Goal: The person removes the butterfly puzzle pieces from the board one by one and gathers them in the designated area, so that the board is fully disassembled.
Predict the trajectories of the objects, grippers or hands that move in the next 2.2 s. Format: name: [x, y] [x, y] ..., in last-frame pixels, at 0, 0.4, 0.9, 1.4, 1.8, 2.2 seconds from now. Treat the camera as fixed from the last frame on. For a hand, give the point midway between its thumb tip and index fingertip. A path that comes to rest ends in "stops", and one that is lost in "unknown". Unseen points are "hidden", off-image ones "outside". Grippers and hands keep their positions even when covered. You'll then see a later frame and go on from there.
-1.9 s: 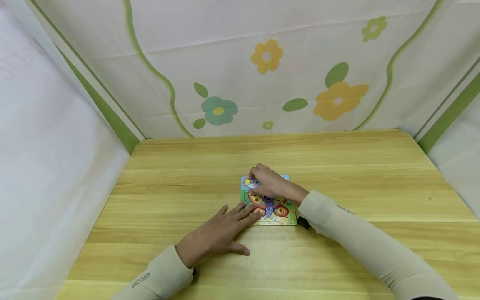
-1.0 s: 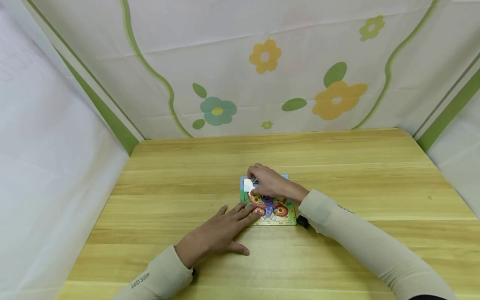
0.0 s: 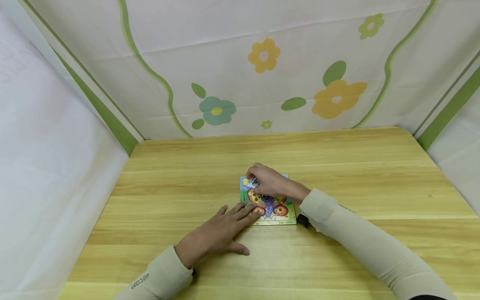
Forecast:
puzzle piece with yellow sun: [251, 184] [250, 184] [252, 182] [266, 174] [284, 162] [299, 158]
right hand: [250, 186] [250, 186] [252, 184] [267, 175] [284, 164] [301, 158]

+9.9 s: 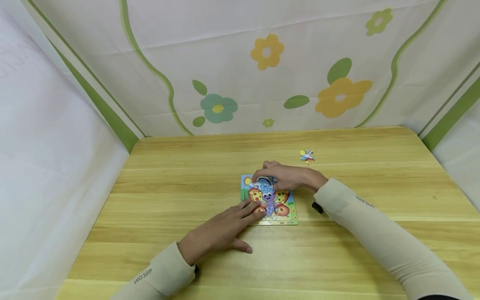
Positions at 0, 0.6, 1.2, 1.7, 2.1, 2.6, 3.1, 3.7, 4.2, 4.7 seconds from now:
puzzle piece with rainbow: [264, 182] [264, 185] [264, 185] [264, 185] [264, 184] [264, 183] [266, 181] [284, 169] [305, 160] [320, 156]
right hand: [264, 188] [264, 189] [263, 189] [264, 190] [264, 189] [265, 188] [267, 183] [285, 168] [308, 159] [323, 155]

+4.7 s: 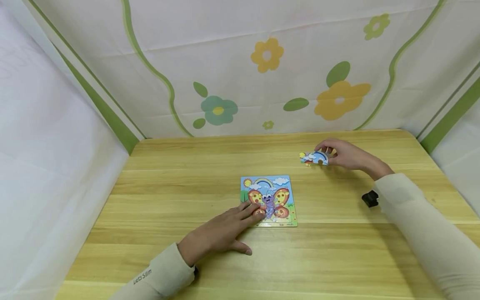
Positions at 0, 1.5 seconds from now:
right hand: [322, 157] [333, 156]

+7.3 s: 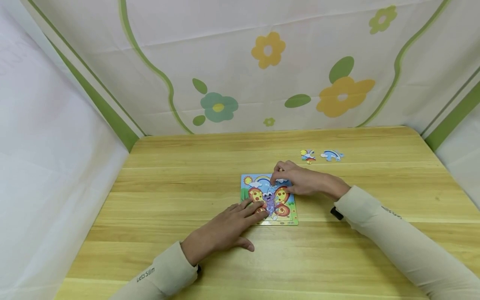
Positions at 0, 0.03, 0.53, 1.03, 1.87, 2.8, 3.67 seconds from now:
puzzle piece with cloud and wing tip: [282, 183] [282, 183] [282, 184] [282, 184] [283, 183] [288, 181] [316, 171]
right hand: [279, 190] [279, 190] [279, 189] [278, 189] [279, 188] [286, 181] [314, 171]

